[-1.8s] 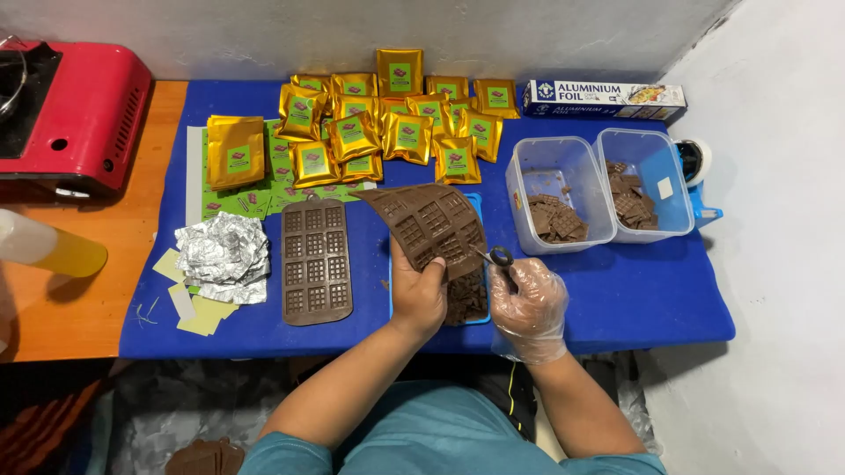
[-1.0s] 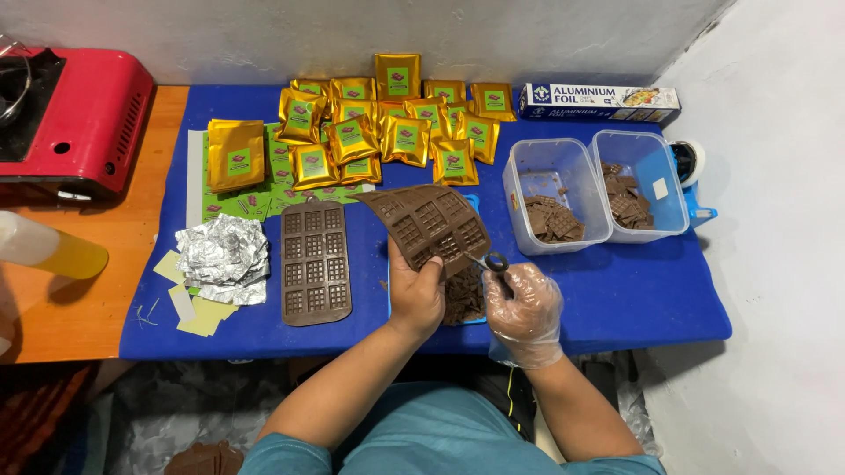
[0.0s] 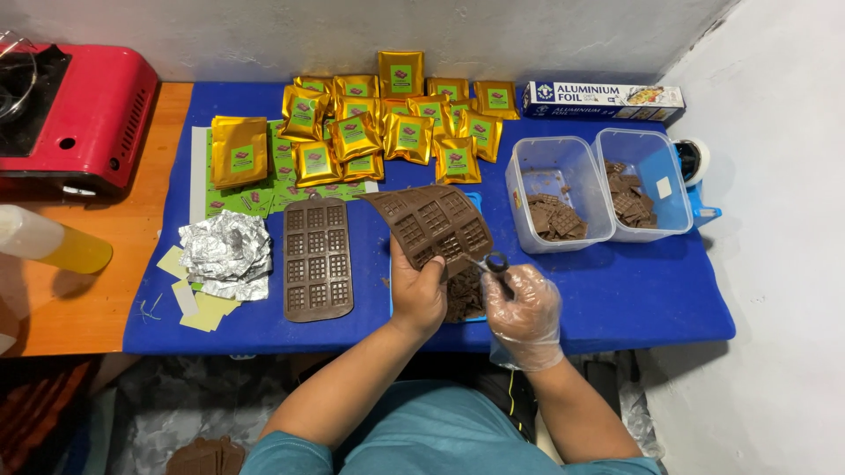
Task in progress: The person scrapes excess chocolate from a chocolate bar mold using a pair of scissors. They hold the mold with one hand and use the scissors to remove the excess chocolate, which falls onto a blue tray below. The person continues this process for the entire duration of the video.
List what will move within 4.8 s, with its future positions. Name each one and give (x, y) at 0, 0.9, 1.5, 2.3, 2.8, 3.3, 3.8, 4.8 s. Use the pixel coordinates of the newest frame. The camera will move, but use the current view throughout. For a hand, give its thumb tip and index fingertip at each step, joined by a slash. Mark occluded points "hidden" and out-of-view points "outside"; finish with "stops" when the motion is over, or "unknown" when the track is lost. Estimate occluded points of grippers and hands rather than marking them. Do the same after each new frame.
brown silicone chocolate mold: (434, 226) (454, 236) (484, 230) (411, 181) (428, 191) (439, 223) (432, 224) (455, 227)
black-handled scissors: (494, 268) (533, 253) (546, 226) (474, 184) (469, 182) (496, 201) (488, 223) (516, 222)
left hand: (445, 266)/(410, 213) (453, 274)/(439, 219) (451, 275)/(460, 225) (403, 196)/(418, 178) (407, 199)/(425, 177) (403, 188)/(390, 158) (424, 199)/(416, 167) (412, 201)/(426, 183)
right hand: (490, 273)/(496, 283) (511, 253)/(513, 243) (491, 220)/(503, 210) (452, 190)/(471, 182) (445, 194)/(448, 179) (469, 213)/(462, 211) (454, 252)/(463, 215) (484, 231)/(477, 216)

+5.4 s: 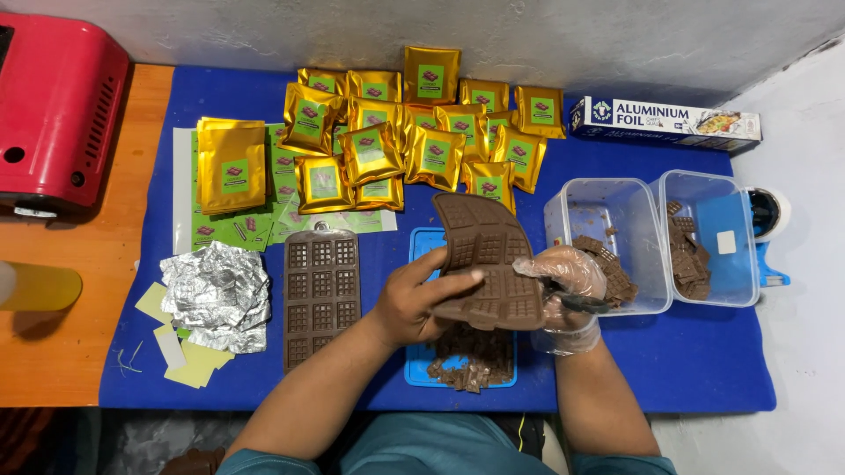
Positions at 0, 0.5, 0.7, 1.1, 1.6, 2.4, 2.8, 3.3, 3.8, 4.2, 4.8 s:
brown silicone chocolate mold: (490, 267) (490, 263) (484, 255) (471, 251) (449, 253) stops
black-handled scissors: (570, 298) (568, 296) (571, 303) (582, 298) (527, 241) (495, 251) (485, 256) (485, 253) (485, 256) (494, 253) (499, 253)
left hand: (463, 308)/(482, 277) (481, 307)/(482, 278) (450, 286)/(464, 271) (443, 294)/(471, 274) (432, 262)/(446, 226) (445, 277)/(458, 236) (449, 277)/(464, 236) (445, 275)/(459, 235) (446, 275)/(464, 239) (449, 276)/(466, 239) (443, 271)/(455, 236)
right hand: (542, 301)/(524, 271) (551, 303)/(520, 264) (550, 305)/(511, 275) (518, 287)/(533, 279) (512, 253)/(508, 231) (490, 259)/(498, 264) (479, 261)/(492, 268) (478, 258)/(492, 268) (479, 262)/(492, 267) (488, 256)/(500, 262) (493, 260)/(502, 265)

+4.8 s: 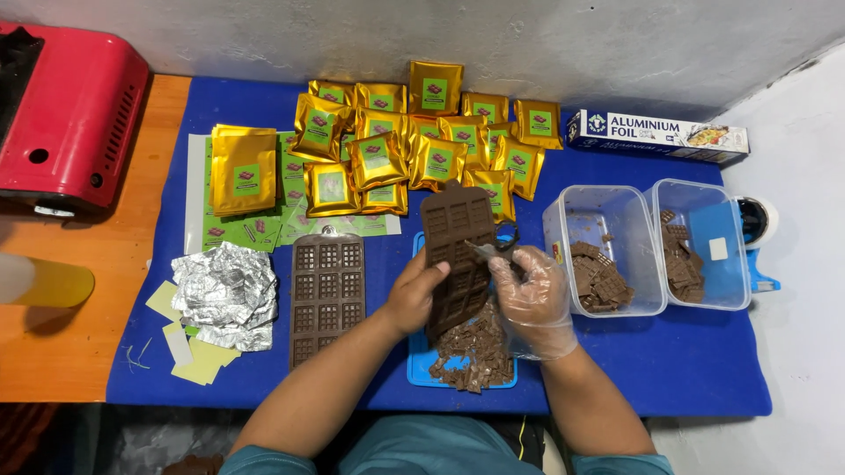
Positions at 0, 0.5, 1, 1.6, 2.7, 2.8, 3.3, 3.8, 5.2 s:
brown silicone chocolate mold: (458, 256) (439, 253) (438, 259) (440, 257) (447, 250) (446, 241) (452, 245) (457, 249) (463, 256)
black-handled scissors: (502, 253) (539, 333) (524, 325) (535, 334) (550, 290) (524, 253) (489, 240) (501, 235) (502, 245)
left hand: (447, 271)/(459, 237) (418, 238)/(434, 231) (414, 234)/(434, 243) (418, 237)/(431, 240) (421, 236)/(439, 218) (422, 238)/(439, 220) (429, 247)/(451, 228) (435, 250)/(455, 223) (441, 266)/(464, 236)
right hand: (496, 260)/(504, 265) (549, 330)/(540, 325) (538, 322)/(537, 324) (554, 340)/(547, 333) (537, 306)/(553, 304) (515, 266)/(532, 264) (489, 237)/(499, 237) (501, 240)/(508, 247) (513, 233)/(516, 250)

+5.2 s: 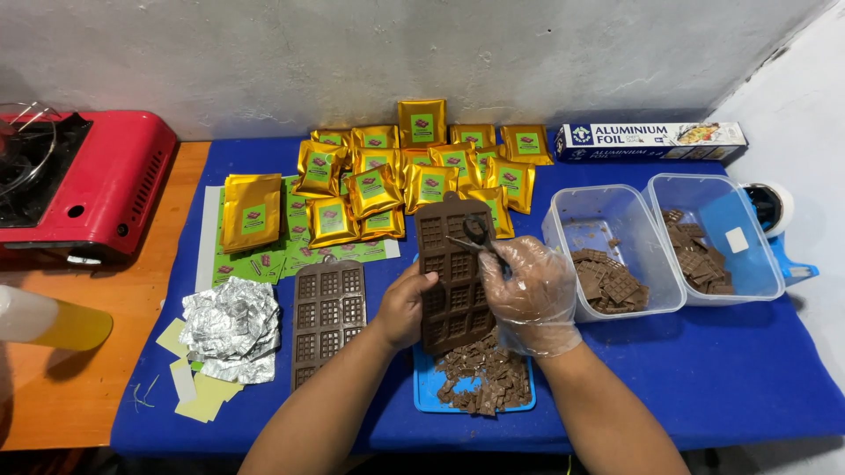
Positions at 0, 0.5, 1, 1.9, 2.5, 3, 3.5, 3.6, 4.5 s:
brown silicone chocolate mold: (456, 273) (459, 279) (457, 276) (446, 268) stops
left hand: (433, 285)/(454, 253) (438, 292)/(455, 251) (439, 291)/(449, 243) (422, 277)/(438, 232) (411, 270)/(424, 230) (407, 268)/(421, 227) (410, 271)/(425, 233) (410, 272)/(424, 232) (418, 276)/(431, 235)
right hand: (491, 232)/(497, 250) (492, 244)/(494, 244) (485, 254)/(482, 254) (489, 248)/(487, 247) (496, 244)/(501, 250) stops

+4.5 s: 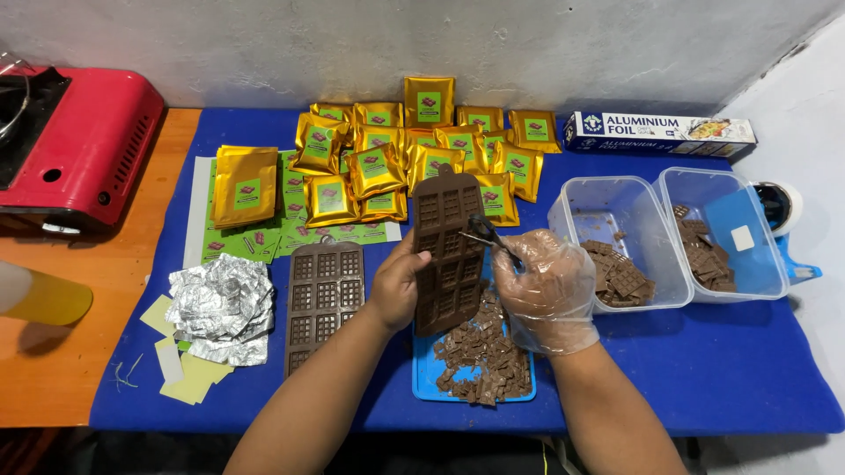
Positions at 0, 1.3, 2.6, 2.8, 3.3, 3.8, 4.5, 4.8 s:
left hand: (423, 262)/(438, 219) (426, 258)/(441, 215) (416, 250)/(430, 215) (423, 260)/(438, 223) (439, 270)/(455, 223) (436, 263)/(449, 215) (431, 261)/(447, 216) (439, 270)/(456, 221)
right hand: (511, 230)/(508, 244) (502, 243)/(509, 249) (498, 248)/(502, 247) (504, 245)/(510, 242) (502, 247)/(508, 249) (490, 258)/(501, 258) (506, 251)/(508, 250) (513, 247)/(511, 239)

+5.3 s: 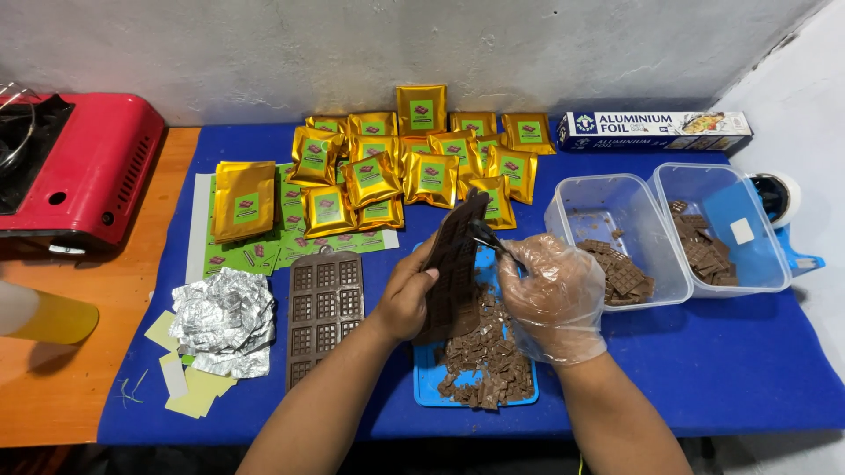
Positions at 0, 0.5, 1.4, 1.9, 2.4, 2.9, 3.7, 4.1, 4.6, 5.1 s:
brown silicone chocolate mold: (450, 267) (452, 267) (456, 268) (457, 268) (451, 262) (431, 253) stops
black-handled scissors: (495, 244) (480, 255) (498, 238) (492, 240) (486, 249) (479, 259) (492, 252) (497, 245) (492, 250) (492, 252)
left hand: (436, 271)/(452, 218) (433, 273)/(451, 226) (431, 278)/(456, 238) (431, 278)/(455, 241) (415, 268)/(437, 237) (400, 257)/(410, 220) (402, 255)/(407, 216) (404, 256)/(407, 217) (395, 251)/(403, 217) (395, 253)/(402, 220)
right hand: (505, 248)/(509, 247) (497, 261)/(491, 259) (504, 243)/(505, 244) (498, 245)/(503, 245) (498, 255)/(496, 256) (493, 259)/(492, 267) (500, 254)/(503, 258) (506, 250)/(509, 252) (499, 252)/(500, 261) (495, 256)/(499, 264)

